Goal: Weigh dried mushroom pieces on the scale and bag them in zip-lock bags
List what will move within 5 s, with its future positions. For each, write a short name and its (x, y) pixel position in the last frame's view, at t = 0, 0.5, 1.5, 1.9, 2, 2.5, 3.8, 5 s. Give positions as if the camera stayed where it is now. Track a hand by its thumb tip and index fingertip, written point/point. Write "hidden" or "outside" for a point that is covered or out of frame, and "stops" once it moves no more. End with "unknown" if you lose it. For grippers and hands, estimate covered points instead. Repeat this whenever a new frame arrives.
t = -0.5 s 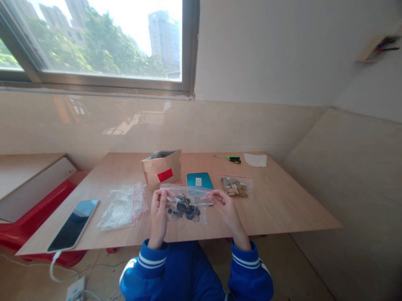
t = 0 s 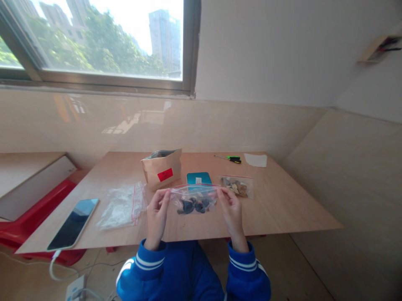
clear zip-lock bag with red seal: (193, 202) (197, 206) (192, 206) (196, 206) (195, 205) (192, 206) (194, 211) (193, 212)
left hand: (170, 194)/(172, 195) (171, 198)/(172, 202) (169, 196)/(169, 198) (173, 196)/(174, 198) (175, 198)/(177, 197) (179, 197)/(178, 197) (183, 201)/(182, 201) (191, 203)/(190, 205)
right hand: (218, 189)/(213, 190) (225, 190)/(221, 193) (215, 194)/(211, 195) (219, 191)/(214, 194) (216, 192)/(212, 192) (208, 194)/(206, 194) (204, 201)/(205, 205) (196, 203)/(196, 203)

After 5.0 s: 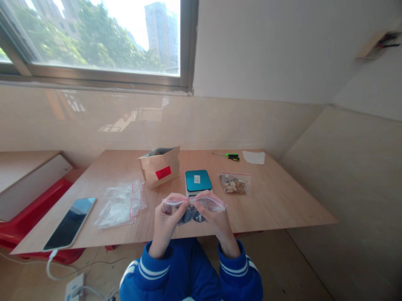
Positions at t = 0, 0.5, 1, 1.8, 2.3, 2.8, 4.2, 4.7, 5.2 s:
clear zip-lock bag with red seal: (192, 210) (196, 209) (235, 190) stops
brown paper pouch with red label: (160, 168) (160, 168) (160, 168) (169, 176) (168, 184) stops
left hand: (189, 201)/(189, 203) (190, 200)/(190, 201) (164, 183)/(167, 181) (159, 179)/(160, 173) (165, 191)/(165, 184) (160, 186)/(161, 181) (169, 187)/(169, 182) (171, 189)/(173, 183) (167, 186)/(167, 182)
right hand: (195, 201)/(195, 201) (198, 198)/(197, 199) (243, 176)/(248, 175) (173, 186)/(164, 187) unknown

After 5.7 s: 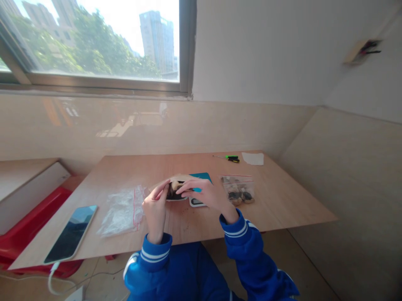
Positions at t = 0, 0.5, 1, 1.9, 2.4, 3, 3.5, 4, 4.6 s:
left hand: (168, 186)/(169, 182) (163, 180)/(164, 176) (163, 180)/(162, 175) (165, 182)/(165, 177) (172, 190)/(172, 185) (168, 191)/(167, 186) (164, 185)/(164, 182) (165, 187)/(164, 183) (167, 196)/(166, 191)
right hand: (182, 194)/(178, 194) (199, 184)/(197, 182) (205, 182)/(203, 179) (208, 179)/(205, 179) unknown

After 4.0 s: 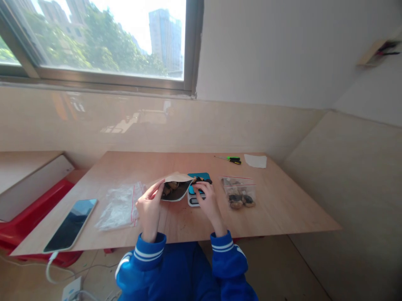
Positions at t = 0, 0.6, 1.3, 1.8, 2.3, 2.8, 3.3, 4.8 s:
brown paper pouch with red label: (174, 185) (171, 186) (171, 186) (172, 188) (172, 185) (167, 166) (166, 169) (167, 171)
left hand: (163, 185)/(162, 181) (164, 194)/(163, 189) (166, 195)/(165, 189) (162, 189)/(160, 185) (163, 186)/(161, 183) (161, 158)/(141, 152) (149, 191)/(139, 180) (164, 152)/(161, 152)
right hand: (197, 190)/(192, 187) (162, 193)/(158, 189) (168, 193)/(164, 191) (191, 193)/(192, 186) (206, 173)/(206, 174) (226, 196)/(221, 195) (231, 207)/(227, 205) (226, 224)/(219, 221)

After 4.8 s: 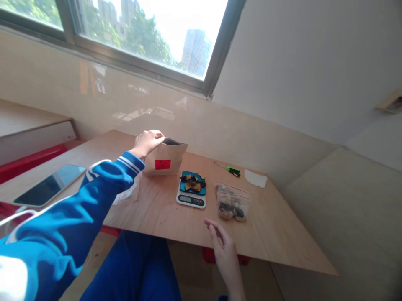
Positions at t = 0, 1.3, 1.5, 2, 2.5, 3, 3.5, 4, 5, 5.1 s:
brown paper pouch with red label: (164, 159) (171, 182) (170, 180) (167, 163) (165, 158) stops
clear zip-lock bag with red seal: hidden hidden hidden hidden hidden (126, 184) (128, 183) (186, 192) (170, 203) (170, 203)
left hand: (167, 137)/(164, 137) (168, 179)/(168, 177) (167, 172)/(166, 172) (159, 152)/(147, 137) (162, 155)/(146, 138) (135, 175)/(136, 172) (131, 181)/(131, 172) (177, 220)/(188, 200) (159, 198)/(162, 193) (159, 198)/(162, 194)

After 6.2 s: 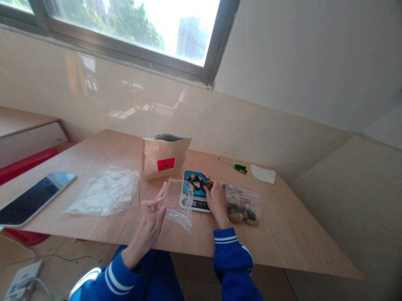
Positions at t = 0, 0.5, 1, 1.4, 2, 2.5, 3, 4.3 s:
clear zip-lock bag with red seal: (178, 203) (180, 202) (175, 202) (172, 220) (168, 215) (171, 202) (167, 195) (168, 200)
dried mushroom pieces: (200, 183) (194, 182) (196, 178) (189, 182) (197, 180) (180, 182) (167, 188) (166, 200)
left hand: (162, 206)/(163, 204) (168, 201)/(165, 201) (158, 197)/(156, 200) (165, 201)/(168, 200) (168, 199)/(171, 188) (162, 184)/(167, 173) (152, 185)/(158, 173) (161, 207)/(158, 185)
right hand: (206, 186)/(208, 184) (194, 179)/(198, 174) (187, 177)/(187, 169) (187, 182)/(188, 173) (196, 182)/(195, 173) (184, 177)/(180, 175) (197, 166)/(192, 165) (182, 212)/(176, 215)

